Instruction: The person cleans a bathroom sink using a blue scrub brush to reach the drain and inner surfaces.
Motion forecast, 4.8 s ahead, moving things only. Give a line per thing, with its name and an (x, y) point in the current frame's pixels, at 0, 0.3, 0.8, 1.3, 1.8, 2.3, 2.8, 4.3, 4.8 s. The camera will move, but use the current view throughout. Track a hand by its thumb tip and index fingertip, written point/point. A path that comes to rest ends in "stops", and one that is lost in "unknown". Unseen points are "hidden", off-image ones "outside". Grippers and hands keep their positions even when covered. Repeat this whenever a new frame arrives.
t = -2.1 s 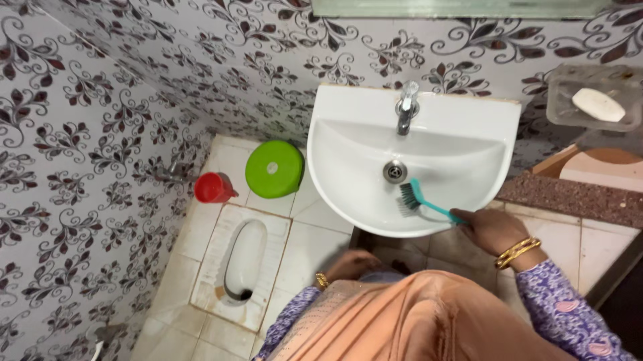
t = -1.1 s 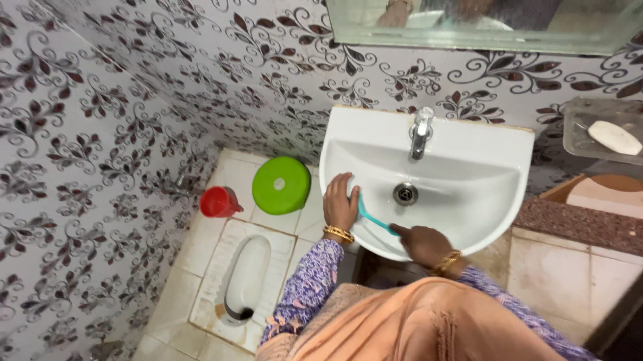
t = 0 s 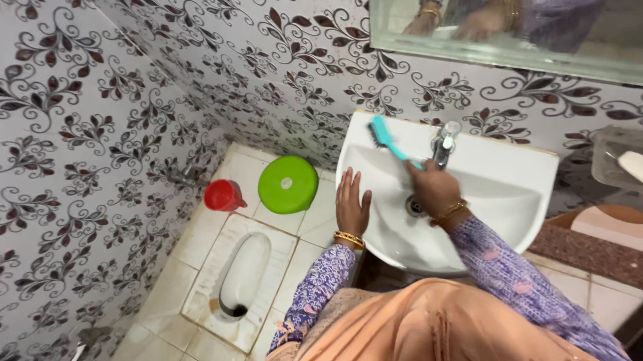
teal scrub brush: (395, 150) (415, 157) (486, 218) (484, 181) (473, 178) (485, 186) (525, 182) (528, 186) (531, 184)
left hand: (369, 191)/(358, 173) (369, 190)/(360, 175) (369, 195)/(365, 183) (369, 196)/(365, 187) (369, 198)/(366, 187) (373, 201)/(371, 190) (372, 200)/(371, 191) (385, 210)/(384, 196) (382, 209)/(381, 197)
right hand: (417, 177)/(406, 160) (435, 189)/(426, 172) (522, 250)/(513, 231) (506, 217)/(505, 199) (489, 215)/(489, 196) (497, 220)/(498, 202) (523, 215)/(528, 198) (531, 224)/(537, 208) (529, 224)/(535, 203)

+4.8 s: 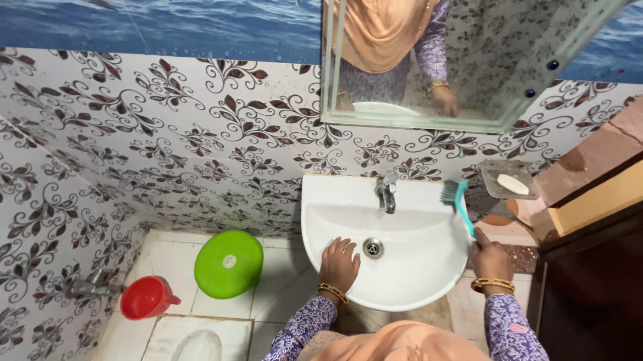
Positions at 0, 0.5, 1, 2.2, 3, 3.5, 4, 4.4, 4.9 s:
teal scrub brush: (462, 212) (448, 210) (436, 209) (450, 208) (431, 213) (434, 216) (412, 246) (380, 205) (426, 240)
left hand: (358, 256)/(354, 244) (356, 255)/(353, 244) (353, 254)/(351, 244) (349, 249)/(349, 246) (348, 257)/(348, 254) (346, 254)/(346, 252) (342, 251)/(341, 247) (342, 246)/(327, 227) (343, 246)/(331, 229)
right hand: (470, 242)/(469, 225) (462, 239)/(461, 224) (453, 236)/(451, 222) (467, 236)/(465, 223) (459, 241)/(451, 227) (457, 242)/(450, 227) (433, 277)/(424, 257) (404, 230)/(391, 212) (460, 270)/(446, 251)

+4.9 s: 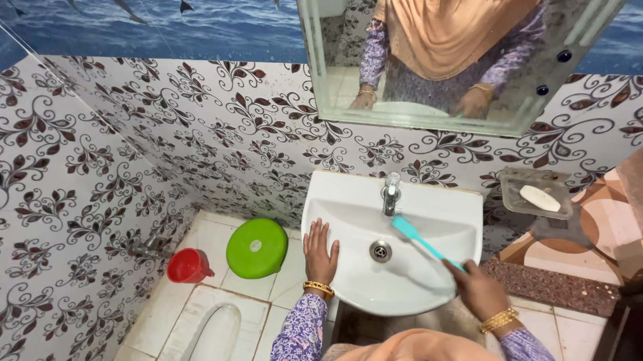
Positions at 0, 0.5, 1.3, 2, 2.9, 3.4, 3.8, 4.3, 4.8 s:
teal scrub brush: (425, 245) (431, 223) (475, 228) (422, 220) (477, 288) (410, 301) (408, 289) (367, 233) (424, 234)
left hand: (336, 242)/(327, 224) (332, 240)/(324, 224) (334, 241)/(330, 231) (335, 243)/(331, 235) (337, 243)/(335, 238) (332, 240)/(322, 223) (326, 238)/(318, 221) (327, 239)/(321, 222) (331, 237)/(327, 223)
right hand: (459, 281)/(445, 258) (451, 255)/(449, 238) (487, 264)/(486, 245) (441, 253)/(437, 235) (509, 324)/(499, 299) (441, 307)/(430, 300) (434, 300)/(427, 295) (385, 244)/(379, 244) (457, 248)/(456, 241)

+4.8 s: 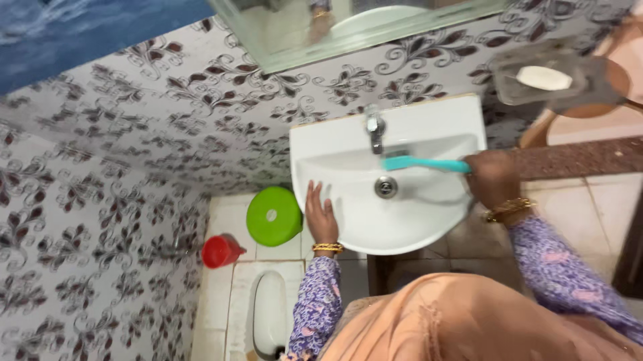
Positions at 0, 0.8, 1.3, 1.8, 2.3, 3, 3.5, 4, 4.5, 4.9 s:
teal scrub brush: (427, 163) (425, 154) (414, 140) (413, 155) (426, 159) (420, 146) (430, 137) (420, 139) (429, 143) (390, 149)
left hand: (327, 198)/(320, 183) (323, 201)/(322, 192) (323, 197)/(322, 188) (324, 199)/(324, 192) (326, 198)/(325, 193) stops
right hand: (467, 167)/(465, 161) (465, 166)/(463, 148) (439, 161)/(448, 143) (448, 168)/(449, 152) (466, 167)/(466, 149) (460, 147)/(460, 133) (472, 128)/(472, 113) (460, 139)/(452, 124) (471, 153)/(466, 138) (431, 156)/(429, 140)

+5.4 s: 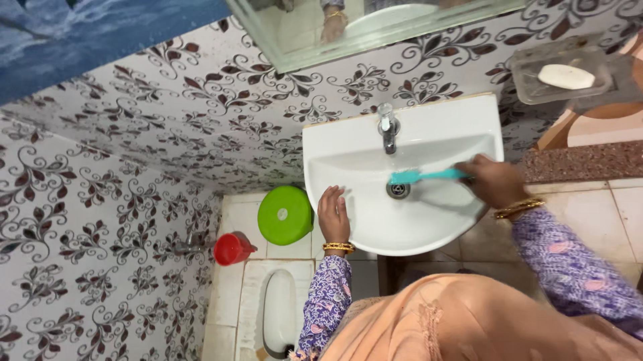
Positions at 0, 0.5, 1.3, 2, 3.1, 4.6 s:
teal scrub brush: (429, 176) (435, 227) (363, 200) (374, 143) (395, 145) (442, 208)
left hand: (341, 196)/(344, 191) (340, 193)/(344, 187) (343, 193)/(325, 176) (358, 188)/(334, 169) (364, 194)/(337, 176) (381, 196)/(345, 177)
right hand: (460, 182)/(458, 169) (470, 223)/(474, 218) (392, 215)/(393, 207) (396, 170)/(390, 150) (406, 184)/(407, 160) (473, 211)/(479, 209)

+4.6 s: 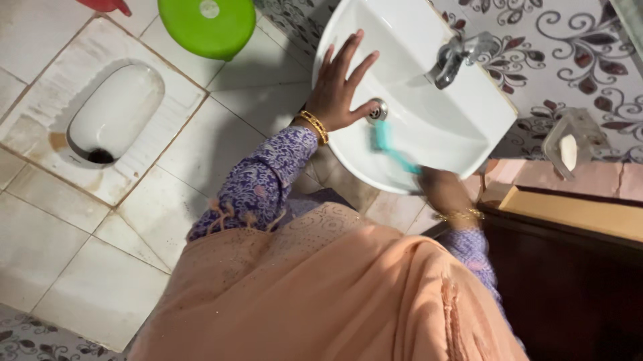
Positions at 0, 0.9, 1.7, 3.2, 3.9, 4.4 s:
teal scrub brush: (395, 154) (457, 164) (435, 178) (491, 129) (524, 140) (530, 139)
left hand: (379, 105)/(375, 52) (367, 98)/(363, 56) (375, 90)/(379, 55) (371, 88)/(373, 66) (368, 83)/(369, 66) (371, 78)/(372, 61)
right hand: (420, 177)/(419, 177) (455, 201)/(452, 184) (447, 206)/(441, 195) (474, 175)/(485, 160) (500, 173)/(513, 161) (500, 177)/(515, 163)

